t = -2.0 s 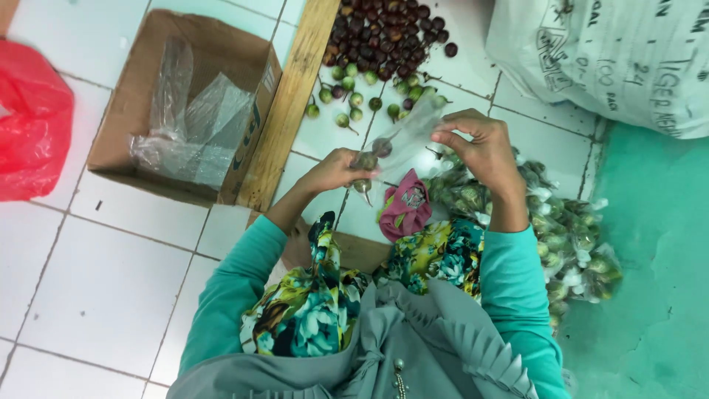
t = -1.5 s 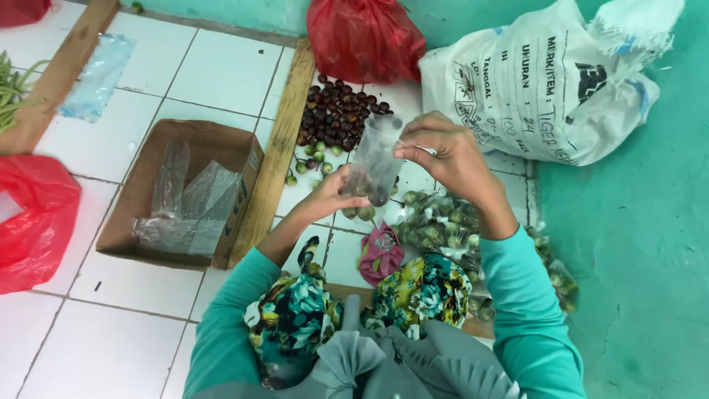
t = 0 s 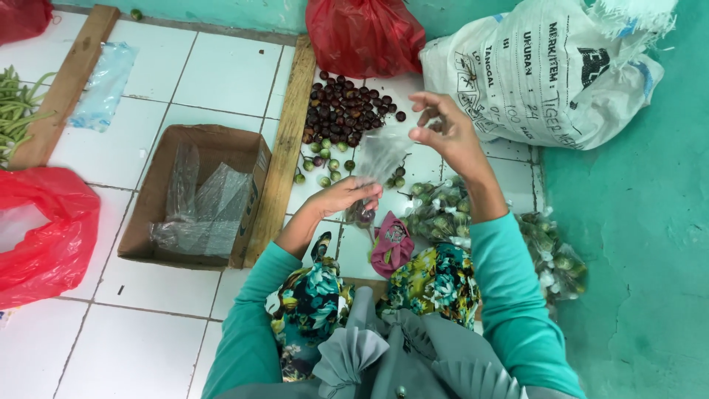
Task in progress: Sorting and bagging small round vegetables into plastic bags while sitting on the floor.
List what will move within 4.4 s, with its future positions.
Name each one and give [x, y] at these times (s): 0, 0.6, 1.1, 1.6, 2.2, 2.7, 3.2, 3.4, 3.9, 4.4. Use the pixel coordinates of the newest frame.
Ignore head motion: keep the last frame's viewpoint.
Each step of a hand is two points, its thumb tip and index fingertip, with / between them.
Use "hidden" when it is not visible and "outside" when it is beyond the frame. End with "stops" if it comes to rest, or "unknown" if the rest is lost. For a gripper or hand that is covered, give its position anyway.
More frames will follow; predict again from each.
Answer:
clear plastic bag of small eggplants: [373, 172] [373, 178] [378, 185] [376, 187] [378, 191] [376, 189] [376, 191] [376, 187] [360, 201] [352, 211]
left hand: [379, 188]/[382, 200] [380, 193]/[378, 200] [376, 188]/[382, 196] [373, 191]/[374, 205] [372, 192]/[370, 206] [372, 191]/[368, 205] [375, 194]/[375, 208] [370, 190]/[369, 207] [372, 198]/[369, 209] [371, 200]/[368, 213]
right hand: [406, 136]/[411, 99] [383, 168]/[396, 132] [391, 162]/[396, 147] [402, 156]/[406, 149] [422, 153]/[422, 149] [412, 170]/[408, 164] [400, 178]/[404, 178] [413, 164]/[412, 155] [397, 193]/[398, 190] [377, 204]/[376, 192]

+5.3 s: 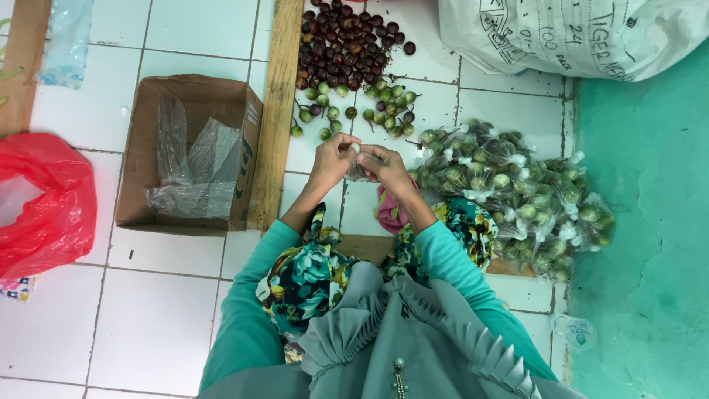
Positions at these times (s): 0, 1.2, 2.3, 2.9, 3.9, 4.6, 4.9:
clear plastic bag of small eggplants: [356, 163] [357, 168] [429, 166] [537, 196] [460, 182] hidden hidden
pink cloth: [391, 211] [391, 211] [391, 211] [391, 211] [391, 211] [364, 231] [356, 229]
left hand: [354, 147]/[359, 143] [358, 153]/[358, 155] [421, 181]/[436, 153] [521, 196]/[559, 189] [435, 184]/[444, 180] [364, 213]/[356, 220] [345, 206]/[347, 201]
right hand: [358, 157]/[356, 152] [365, 162]/[366, 135] [437, 154]/[436, 144] [553, 191]/[558, 178] [478, 192]/[474, 169] [359, 204]/[359, 202] [346, 210]/[346, 209]

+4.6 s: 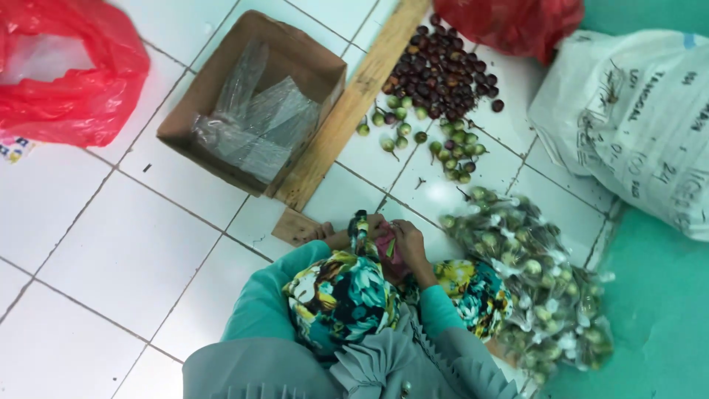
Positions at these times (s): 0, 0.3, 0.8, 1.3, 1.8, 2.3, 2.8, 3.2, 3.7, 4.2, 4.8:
narrow clear plastic bag: [241, 83] [241, 83] [241, 83] [226, 76] [288, 123] [334, 186] stops
pink cloth: [388, 250] [381, 246] [369, 234] [355, 220] [338, 202] [363, 245] [399, 219] [394, 174] [421, 206] [437, 201] [415, 200]
small round green eggplant: [362, 130] [362, 130] [362, 130] [362, 130] [362, 130] [362, 130] [366, 166] [370, 201] [391, 204] [383, 210] [389, 212]
left hand: [389, 232]/[378, 235] [376, 218]/[379, 214] [233, 110]/[231, 97] [223, 86]/[222, 84] [282, 138]/[284, 137] [327, 189]/[325, 176] [359, 136]/[358, 129] [383, 192]/[387, 183] [388, 198]/[397, 193] [382, 201]/[385, 197] [384, 204]/[391, 202]
right hand: [391, 223]/[391, 221] [376, 223]/[376, 222] [295, 138]/[292, 132] [262, 98]/[259, 91] [335, 117]/[336, 112] [365, 239]/[371, 220] [399, 222]/[404, 210] [381, 194]/[392, 178] [424, 223]/[433, 211] [448, 210]/[448, 206] [418, 217]/[420, 210]

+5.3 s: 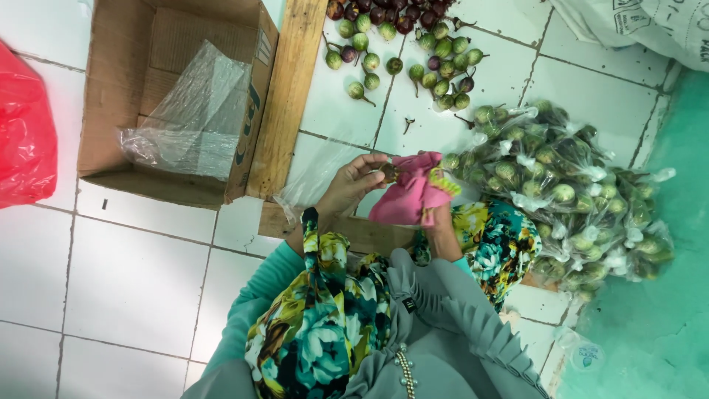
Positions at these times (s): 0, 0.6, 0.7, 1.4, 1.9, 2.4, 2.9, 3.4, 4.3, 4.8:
narrow clear plastic bag: [312, 177] [312, 177] [312, 177] [332, 184] [340, 200] [314, 204] [345, 149] [351, 155] stops
pink cloth: [412, 191] [397, 199] [397, 199] [397, 199] [397, 199] [397, 199] [403, 195] [403, 200] [465, 190] [443, 189]
small round green eggplant: [388, 173] [374, 182] [374, 181] [397, 169] [359, 180] hidden hidden hidden [325, 197] [325, 197]
small round green eggplant: [356, 90] [356, 90] [356, 90] [356, 90] [356, 90] [356, 90] [356, 90] [371, 119] [403, 177] [402, 177]
left hand: [381, 175]/[385, 156] [372, 178]/[366, 164] [375, 176]/[369, 163] [355, 158]/[353, 155] [361, 173]/[358, 169] [304, 221]/[302, 215] [350, 90]/[353, 88] [342, 96]/[352, 87] [401, 169]/[408, 172] [398, 171]/[406, 167]
right hand: [410, 173]/[406, 167] [387, 183]/[388, 169] [387, 180]/[386, 172] [417, 170]/[425, 153] [375, 174]/[380, 141] [330, 228]/[319, 197] [382, 209]/[382, 186] [409, 202]/[403, 172] [459, 173]/[465, 174] [433, 177]/[448, 168]

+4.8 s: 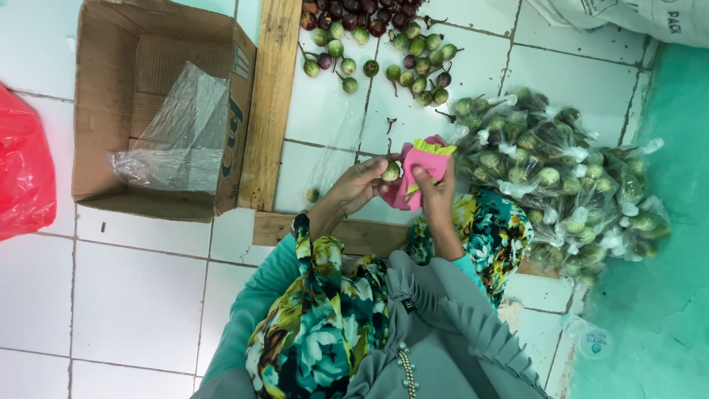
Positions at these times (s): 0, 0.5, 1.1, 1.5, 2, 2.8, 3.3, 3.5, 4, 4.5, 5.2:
narrow clear plastic bag: [335, 150] [335, 150] [326, 158] [330, 173] [313, 183] [321, 150] stops
pink cloth: [419, 172] [417, 176] [400, 177] [400, 177] [400, 177] [394, 171] [405, 150] [393, 166] [397, 179] [396, 182] [392, 188]
small round green eggplant: [390, 171] [380, 183] [390, 162] [368, 132] [328, 169] [310, 167] stops
small round green eggplant: [350, 85] [350, 85] [350, 85] [350, 85] [350, 85] [341, 78] [381, 130] [382, 137] [383, 158] [384, 164] [379, 168]
left hand: [385, 164]/[394, 161] [382, 178]/[361, 141] [349, 112]/[343, 103] [352, 138]/[348, 135] [325, 148]/[318, 144] [329, 89]/[334, 68] [379, 142]/[377, 125] [382, 171]/[385, 145] [385, 162]/[390, 146] [380, 158]/[383, 162] [373, 153]/[379, 169]
right hand: [417, 166]/[431, 156] [410, 169]/[423, 155] [403, 163]/[401, 158] [381, 129]/[380, 126] [327, 142]/[337, 157] [392, 175]/[382, 173] [405, 151]/[409, 134] [382, 161]/[386, 147] [387, 174]/[389, 144] [384, 173]/[386, 159] [386, 164]/[386, 165]

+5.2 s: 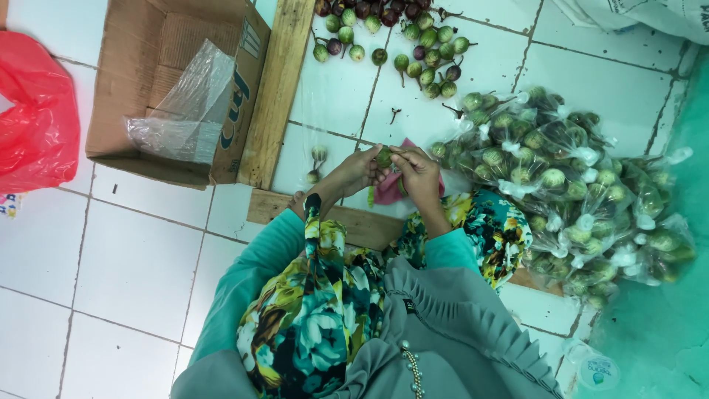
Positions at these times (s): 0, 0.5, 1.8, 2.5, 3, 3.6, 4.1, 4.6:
narrow clear plastic bag: [318, 133] [318, 133] [313, 145] [342, 99] stops
pink cloth: [399, 181] [399, 181] [405, 175] [405, 176] [404, 148] [385, 144] [417, 150] [430, 145]
small round green eggplant: [432, 90] [432, 90] [432, 90] [434, 69] [436, 54] hidden hidden [397, 135]
left hand: [382, 146]/[388, 163] [318, 92]/[314, 87] [288, 128]/[283, 129] [433, 100]/[437, 84] [430, 82]/[431, 50] [378, 136]/[382, 135] [406, 146]/[417, 122] [392, 128]/[398, 126]
right hand: [392, 155]/[391, 157] [400, 151]/[398, 145] [415, 144]/[413, 143] [393, 172]/[382, 166] [391, 138]/[385, 127] [396, 150]/[389, 124] [416, 145]/[418, 139] [429, 134]/[423, 135]

